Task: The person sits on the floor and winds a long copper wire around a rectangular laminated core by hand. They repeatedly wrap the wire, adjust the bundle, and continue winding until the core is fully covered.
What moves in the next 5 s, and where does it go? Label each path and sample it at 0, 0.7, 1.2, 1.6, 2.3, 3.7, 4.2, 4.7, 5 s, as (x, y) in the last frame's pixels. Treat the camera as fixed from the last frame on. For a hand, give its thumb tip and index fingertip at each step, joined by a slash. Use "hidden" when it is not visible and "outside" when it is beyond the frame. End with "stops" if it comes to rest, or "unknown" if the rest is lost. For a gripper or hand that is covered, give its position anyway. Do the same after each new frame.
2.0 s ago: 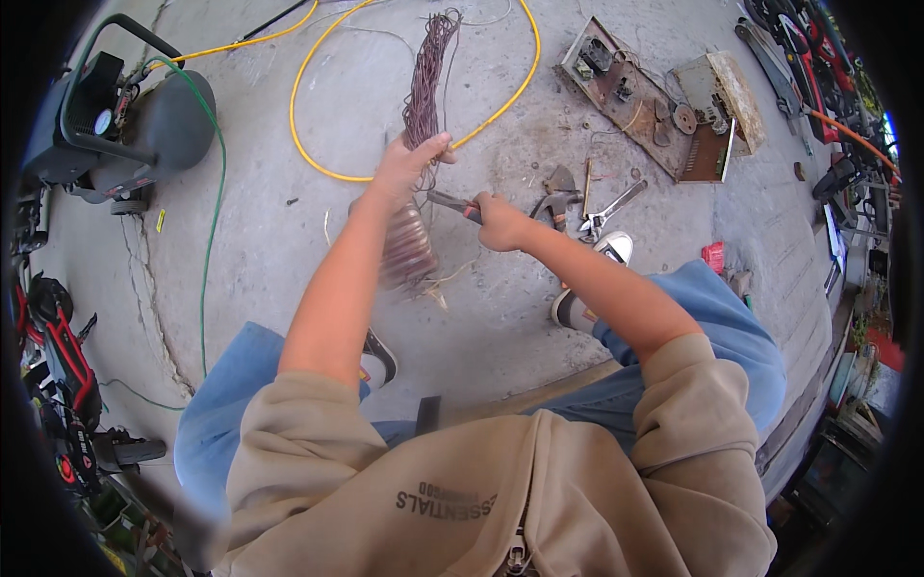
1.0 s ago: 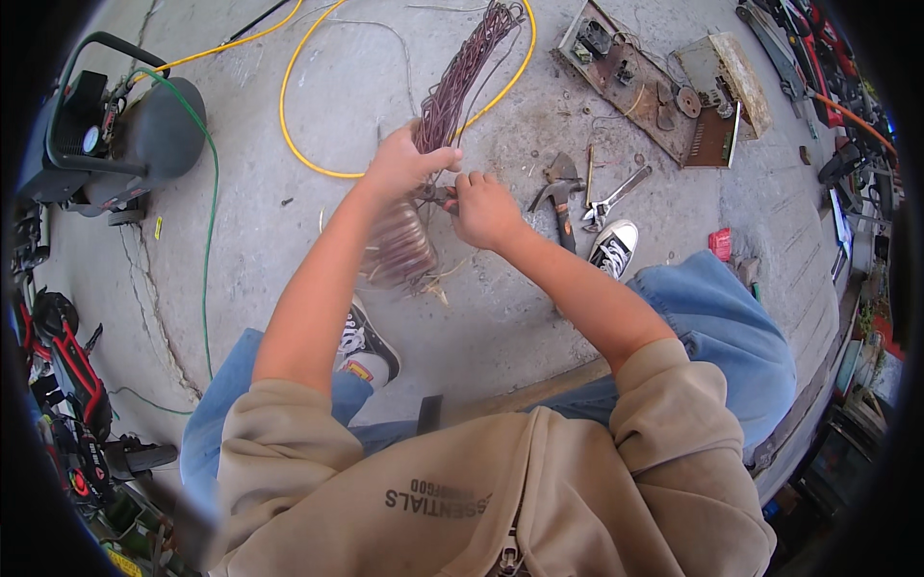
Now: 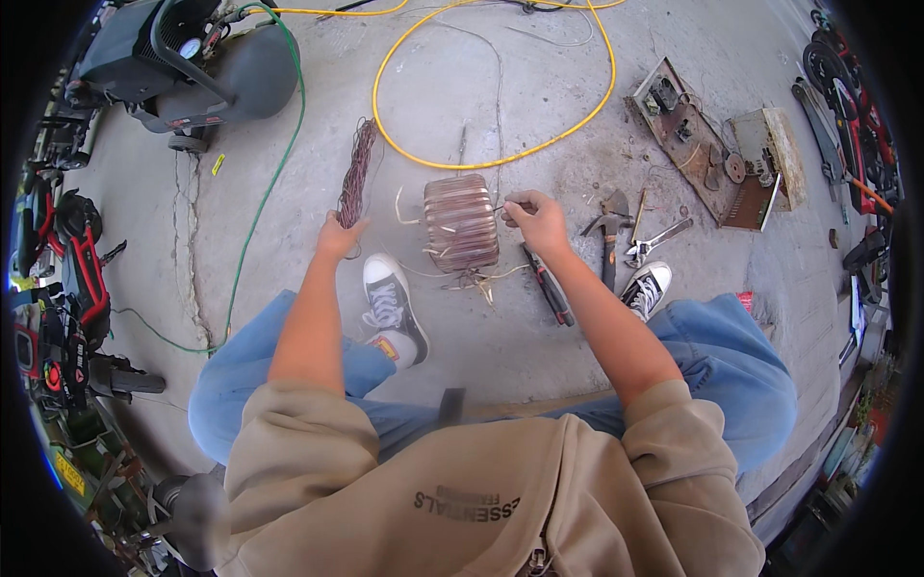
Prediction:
thick bundle of dark copper wire: (354, 185) (351, 225) stops
long copper wire strand: (500, 209) (501, 223) (421, 275) (408, 246) (468, 265) (531, 235) (490, 215) (488, 207) (425, 290)
left hand: (365, 225)/(340, 222) (427, 252)/(434, 247) (409, 280)/(410, 282) (378, 227)/(385, 230) (446, 256)/(453, 247) (416, 226)/(430, 221) (422, 245)/(431, 237) (417, 252)/(418, 253) (413, 273)/(418, 281)
right hand: (506, 206)/(507, 203) (484, 225)/(479, 226) (488, 245)/(490, 234) (433, 295)/(436, 275) (501, 268)/(519, 260) (555, 224)/(557, 226) (485, 225)/(487, 224) (486, 209)/(485, 211) (454, 259)/(468, 245)

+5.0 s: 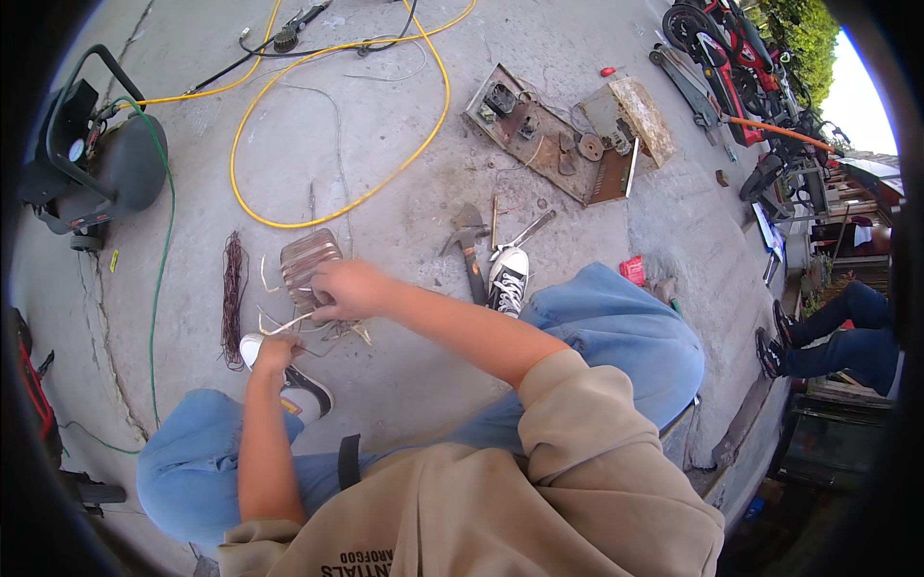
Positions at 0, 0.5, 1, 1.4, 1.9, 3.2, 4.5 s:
long copper wire strand: (310, 346) (223, 360) (396, 225) (364, 261) (371, 268) (258, 321) (313, 186)
left hand: (295, 333)/(302, 339) (280, 393)/(291, 387) (331, 315)/(333, 316) (297, 293)/(302, 289) (311, 284)/(319, 278) (223, 329)/(219, 331) (185, 236)/(198, 233)
right hand: (317, 311)/(328, 294) (313, 284)/(322, 289) (381, 211)/(378, 217) (373, 262)/(384, 255) (355, 279)/(347, 274) (342, 297)/(312, 227) (392, 131)/(360, 151)

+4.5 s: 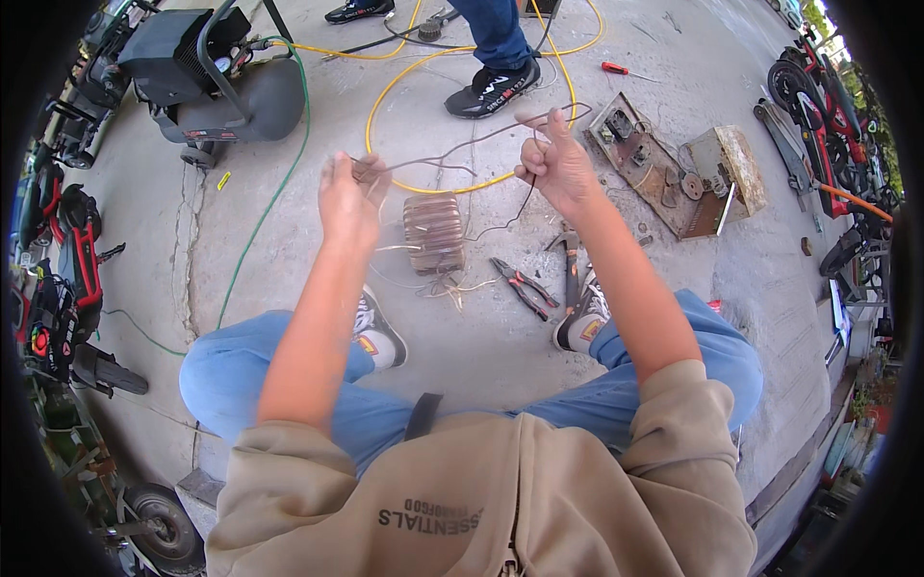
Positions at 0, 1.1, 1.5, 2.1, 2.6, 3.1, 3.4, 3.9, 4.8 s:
long copper wire strand: (469, 144) (568, 187) (584, 186) (597, 207) (604, 222) (602, 214) (605, 217) (583, 209) (590, 203)
left hand: (337, 155)/(348, 157) (564, 215)/(556, 200) (573, 214)/(572, 215) (571, 206)/(582, 247) (584, 222)/(574, 263) (573, 205)/(563, 251) (575, 205)/(566, 252) (559, 202)/(540, 246) (571, 206)/(544, 244)
right hand: (547, 115)/(512, 129) (623, 90)/(595, 121) (633, 81)/(606, 119) (609, 200)/(620, 171) (618, 216)/(661, 207) (629, 178)/(652, 215) (640, 181)/(656, 222) (600, 165)/(629, 211) (614, 152)/(624, 183)

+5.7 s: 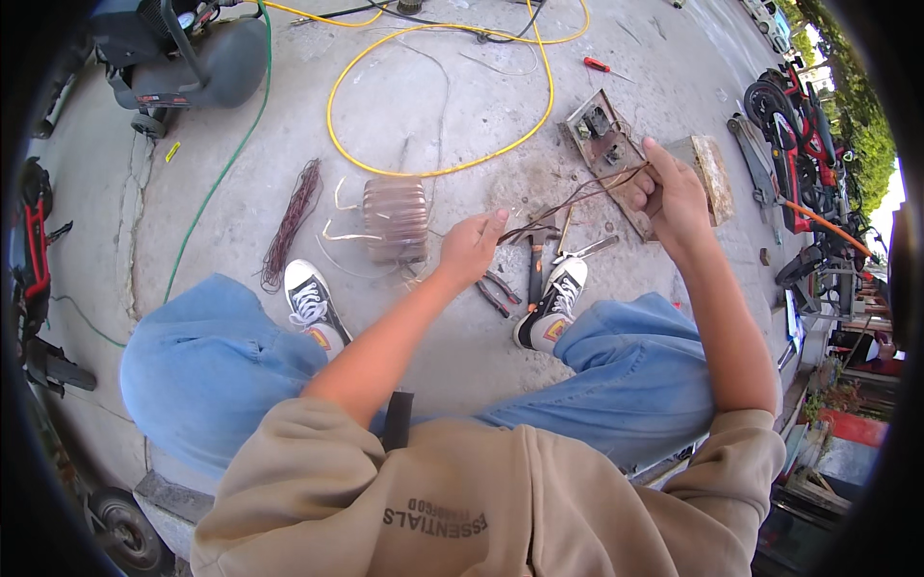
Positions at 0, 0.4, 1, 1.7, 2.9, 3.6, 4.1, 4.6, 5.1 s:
long copper wire strand: (570, 201) (530, 197) (485, 212) (482, 203) (449, 188) (274, 205) (251, 201) (267, 195) (436, 188)
left hand: (506, 212)/(493, 245) (492, 211)/(491, 225) (370, 196)/(354, 190) (333, 228)/(336, 229) (341, 221)/(342, 228) (265, 181)/(229, 227) (236, 190)/(212, 203) (227, 184)/(202, 190) (444, 131)/(427, 93)
right hand: (651, 138)/(632, 160) (516, 224)/(519, 218) (492, 258)/(498, 260) (458, 210)/(452, 210) (463, 184)/(463, 185) (386, 256)/(380, 236) (378, 247)/(383, 235) (384, 190)/(381, 190) (369, 230)/(376, 234)

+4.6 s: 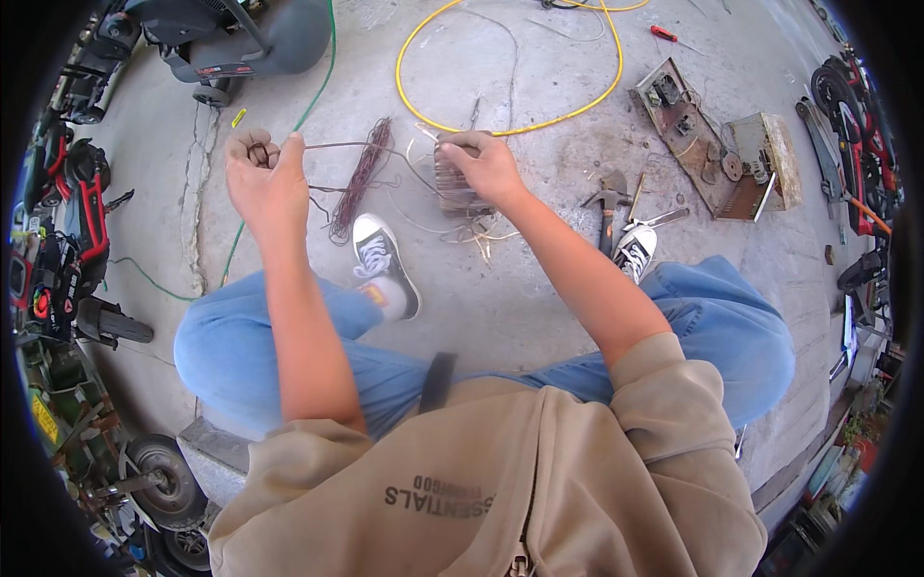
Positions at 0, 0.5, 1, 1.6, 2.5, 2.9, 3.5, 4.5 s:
long copper wire strand: (332, 147) (499, 129) (552, 117) (537, 165) (511, 193) (400, 192) (381, 202) (455, 72)
left hand: (292, 135)/(267, 141) (503, 72)/(484, 36) outside/(524, 16) (383, 124)/(387, 126) (400, 195)/(406, 189) (362, 195)/(367, 194) (342, 201)/(341, 208) (284, 13)/(306, 32)
right hand: (451, 145)/(448, 145) (433, 170)/(441, 177) (519, 118)/(514, 159) (561, 169)/(565, 193) (516, 149)/(516, 150) (523, 147)/(525, 146) (503, 166)/(504, 163) (563, 123)/(550, 123)

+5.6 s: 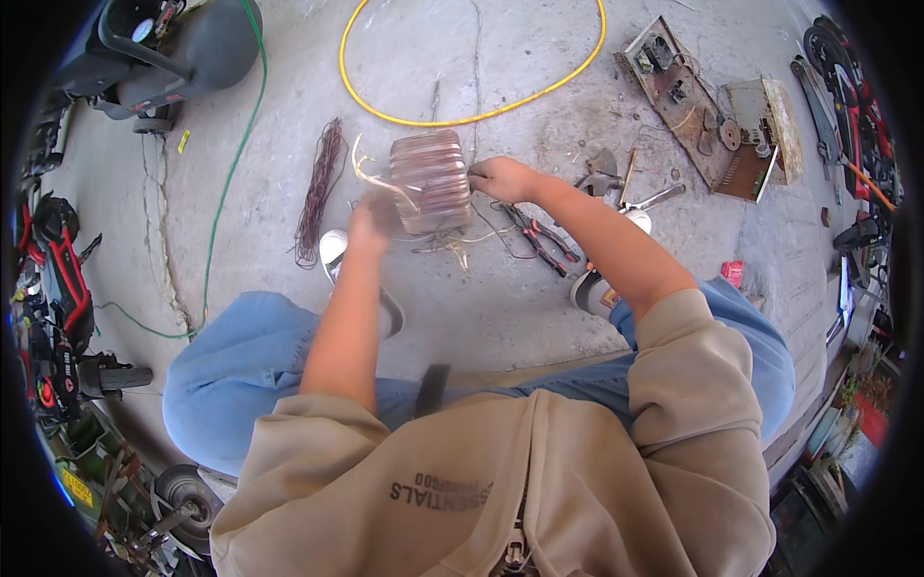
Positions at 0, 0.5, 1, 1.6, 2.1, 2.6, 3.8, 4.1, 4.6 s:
long copper wire strand: (484, 209) (307, 198) (74, 421) (608, 78) (675, 179) (672, 167) (382, 193) (398, 197) (491, 111)
left hand: (369, 196)/(381, 190) (203, 199)/(212, 201) unknown
right hand: (468, 179)/(473, 183) (481, 126)/(479, 117) (197, 387)/(141, 277) (696, 140)/(692, 134) (738, 217)/(749, 200) (771, 189)/(786, 184) (406, 226)/(410, 174) (385, 197)/(402, 199) (462, 127)/(463, 160)

